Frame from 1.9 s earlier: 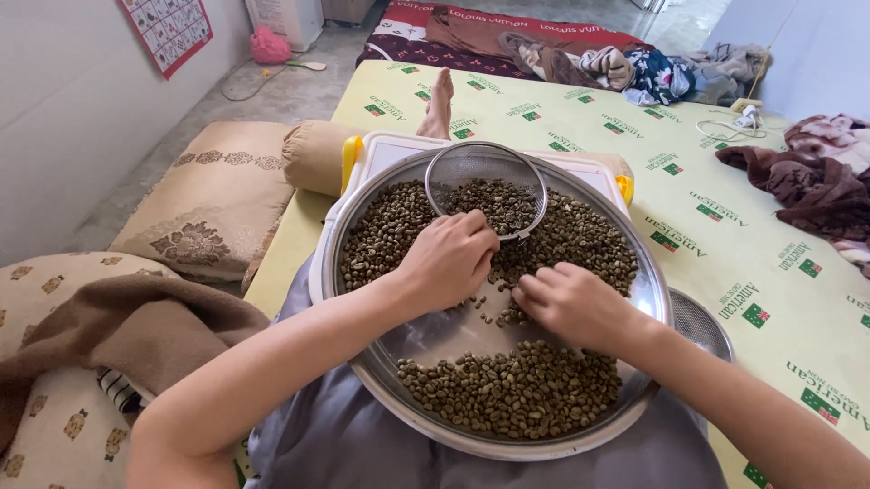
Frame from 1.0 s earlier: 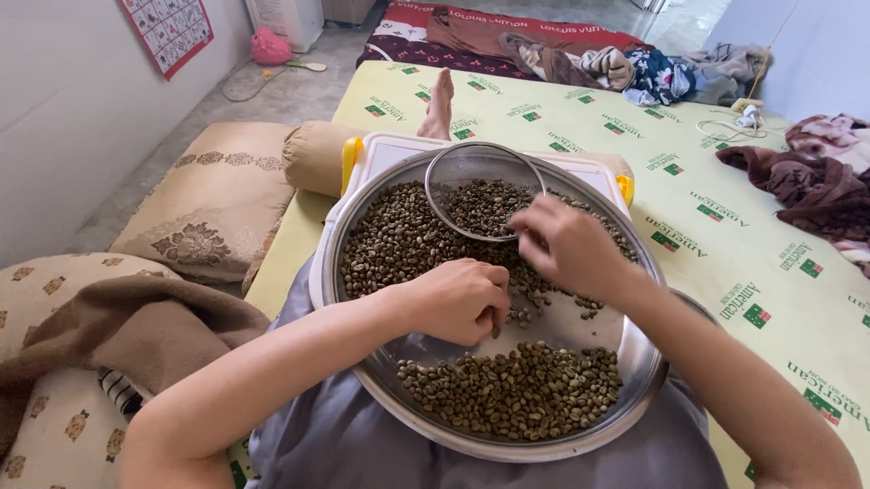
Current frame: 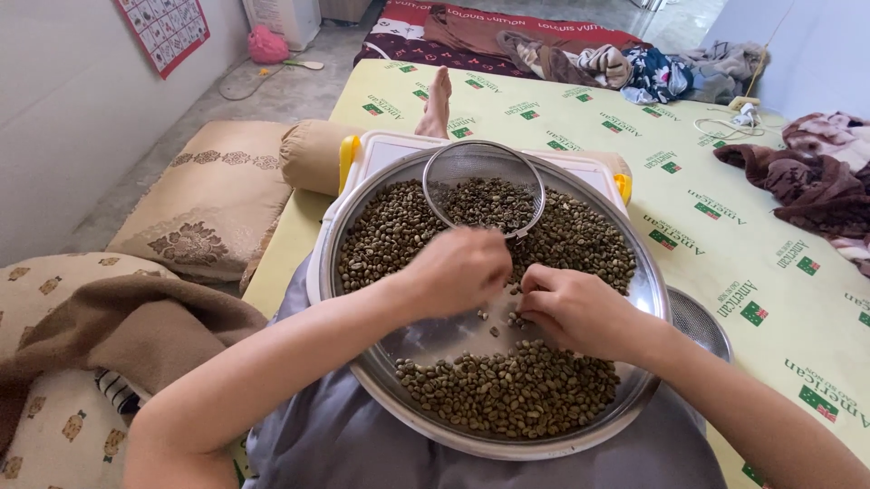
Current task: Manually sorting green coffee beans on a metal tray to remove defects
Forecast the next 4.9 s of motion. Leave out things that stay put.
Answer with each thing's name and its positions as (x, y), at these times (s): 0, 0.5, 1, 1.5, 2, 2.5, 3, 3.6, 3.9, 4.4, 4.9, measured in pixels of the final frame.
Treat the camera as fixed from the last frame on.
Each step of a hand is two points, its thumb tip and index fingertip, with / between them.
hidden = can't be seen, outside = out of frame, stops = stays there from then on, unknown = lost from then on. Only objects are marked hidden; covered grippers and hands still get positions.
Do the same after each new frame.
green coffee beans: (514, 299) (508, 297) (513, 305) (516, 295) (522, 306) (525, 333) (520, 347) (517, 353) (527, 283) (531, 281) (532, 272)
left hand: (502, 273)/(500, 273) (485, 291)/(486, 290) (484, 315)/(484, 312) (495, 271)/(491, 267) (476, 207)/(483, 206) (491, 342)/(508, 351) (497, 321)/(516, 319) (490, 337)/(500, 349) (503, 299)/(509, 293) (511, 297)/(504, 295) (505, 271)/(508, 274)
right hand: (527, 312)/(536, 314) (524, 304)/(528, 305) (524, 212)/(527, 213) (563, 300)/(548, 302) (561, 308)/(546, 305) (565, 324)/(538, 328) (558, 322)/(534, 324) (555, 319)/(527, 324) (545, 301)/(544, 297) (536, 239)/(536, 234) (564, 181)/(559, 180)

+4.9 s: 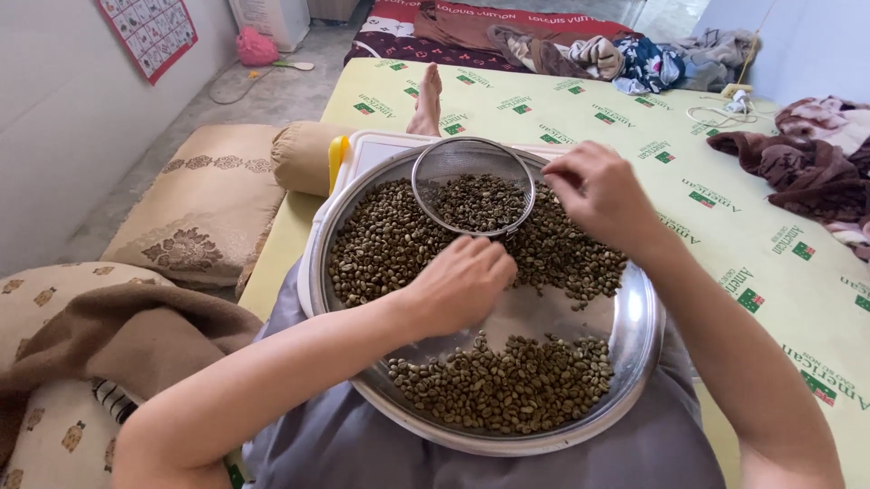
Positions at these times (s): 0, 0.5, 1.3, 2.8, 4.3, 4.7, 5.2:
green coffee beans: (523, 269) (512, 271) (502, 269) (502, 269) (524, 276) stops
left hand: (497, 269)/(500, 272) (468, 198)/(457, 193) (476, 280)/(465, 263) (480, 274)/(468, 264) (489, 301)/(485, 294) (487, 296)/(478, 289) (492, 294)/(482, 288)
right hand: (552, 177)/(548, 175) (549, 276)/(543, 273) (677, 254)/(670, 246) unknown

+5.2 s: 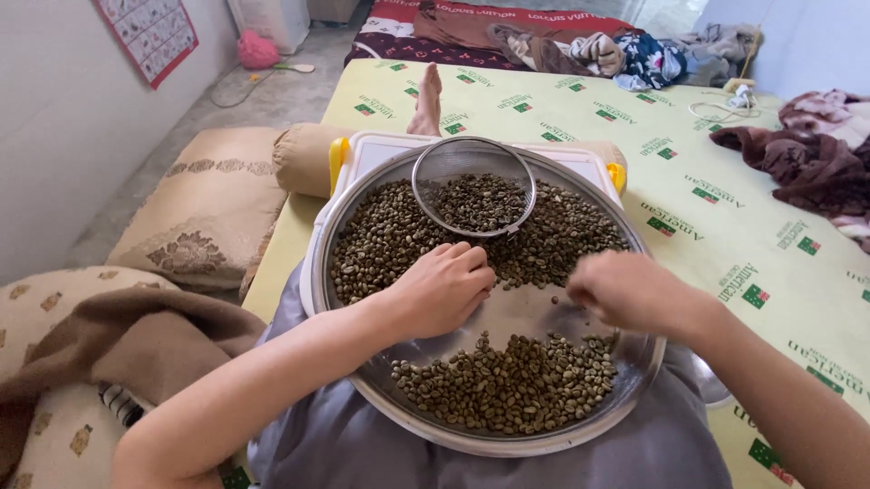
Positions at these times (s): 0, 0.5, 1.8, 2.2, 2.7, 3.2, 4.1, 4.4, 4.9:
green coffee beans: (519, 269) (522, 271) (503, 354) (499, 357) (505, 359) (506, 356) (508, 354) (520, 372) (502, 371)
left hand: (488, 291)/(478, 286) (484, 291)/(479, 283) (488, 327)/(485, 326) (478, 339)/(487, 336) (489, 345)/(491, 345) (489, 346)/(490, 344) (491, 336)/(495, 334) (513, 361)/(530, 345) (460, 381)/(485, 351)
right hand: (585, 294)/(582, 297) (600, 324)/(597, 317) (533, 348)/(518, 348) (525, 368)/(528, 361) (504, 248)/(516, 255) (546, 305)/(532, 308) (542, 335)/(541, 341) (493, 206)/(498, 207) (550, 309)/(541, 316)

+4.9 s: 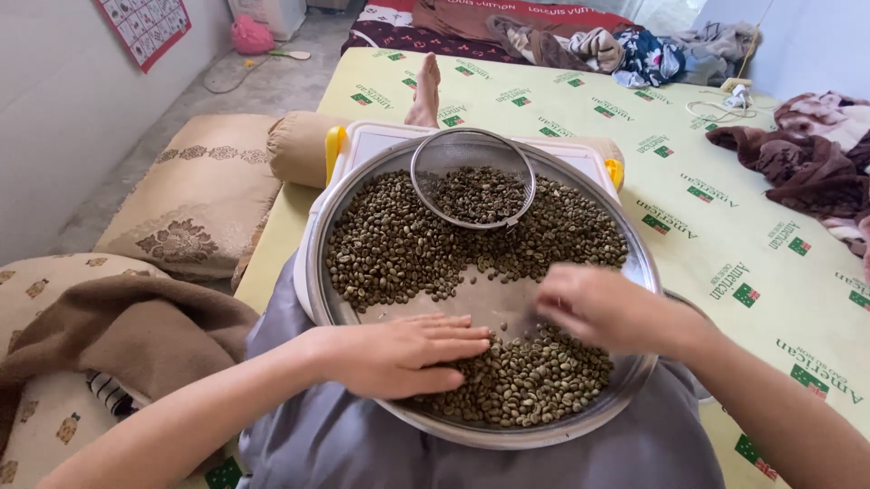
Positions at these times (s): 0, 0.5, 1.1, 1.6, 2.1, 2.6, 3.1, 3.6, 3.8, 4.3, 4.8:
green coffee beans: (503, 364) (471, 273) (476, 287) (470, 295) (471, 295) (470, 300) (472, 292) (494, 311) (495, 314) (495, 315) (473, 317)
left hand: (462, 373)/(486, 345) (421, 285)/(428, 280) (465, 275)/(470, 275) (455, 287)/(457, 290) (448, 284)/(454, 282) (456, 297)/(457, 291) (458, 306)/(456, 304) (467, 316)/(468, 312) (470, 315)/(469, 310) (475, 320)/(471, 316) (461, 256)/(457, 253)
right hand: (550, 305)/(541, 311) (518, 286)/(512, 288) (497, 283)/(492, 283) (504, 300)/(492, 298) (491, 293)/(485, 295) (477, 291)/(488, 294) (482, 299)/(486, 292) (501, 263)/(489, 257) (505, 225)/(492, 220) (509, 243)/(496, 235) (494, 336)/(497, 333)

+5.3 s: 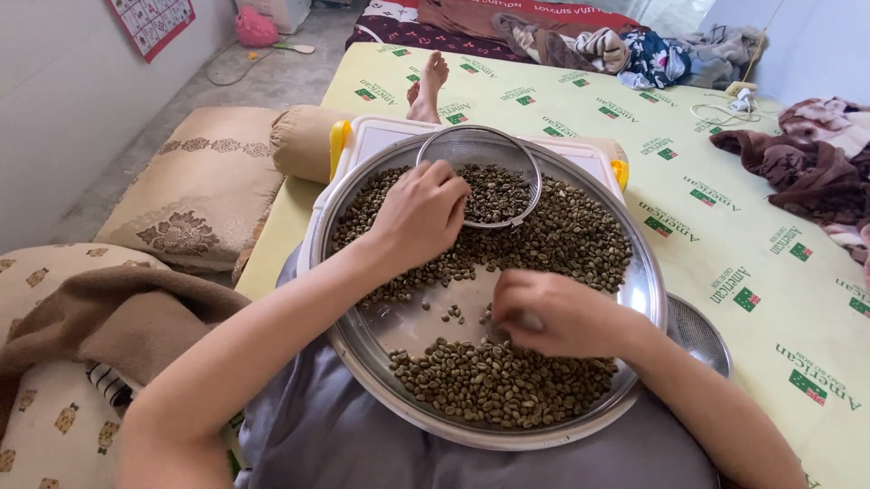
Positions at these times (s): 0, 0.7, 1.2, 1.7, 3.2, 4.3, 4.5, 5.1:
green coffee beans: (476, 315) (479, 337) (477, 346) (484, 346) (497, 290) (497, 290) (495, 291) (489, 288)
left hand: (458, 202)/(461, 199) (444, 339)/(460, 334) (439, 327)/(438, 329) (464, 326)/(469, 326) (480, 290)/(475, 284) (481, 280)/(481, 277) (472, 281)/(472, 279) (469, 265)/(468, 267)
right hand: (507, 324)/(507, 326) (525, 301)/(510, 307) (533, 321)/(507, 324) (546, 293)/(536, 297) (516, 291)/(511, 289) (515, 246)/(515, 245) (528, 297)/(520, 289) (518, 291)/(513, 288)

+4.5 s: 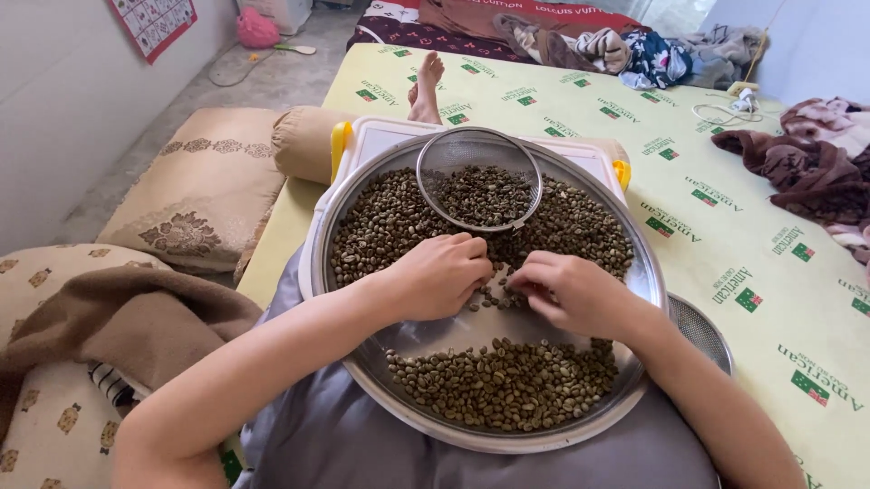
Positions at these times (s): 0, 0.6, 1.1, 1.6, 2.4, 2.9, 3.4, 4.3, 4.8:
green coffee beans: (498, 291) (491, 288) (493, 288) (498, 288) (483, 301) (480, 306) (482, 307) (498, 313) (494, 317)
left hand: (475, 281)/(475, 279) (472, 265)/(470, 267) (468, 284)/(462, 281) (474, 284)/(470, 275) (466, 271)/(466, 272) (447, 285)/(449, 290) (451, 294)/(450, 304) (486, 303)/(482, 295) (481, 294)/(474, 289)
right hand: (531, 297)/(523, 289) (521, 291)/(516, 288) (506, 254)/(515, 251) (508, 234)/(508, 235) (497, 287)/(490, 286) (481, 284)/(488, 282) (482, 286)/(487, 285) (507, 238)/(507, 238) (519, 317)/(525, 316)

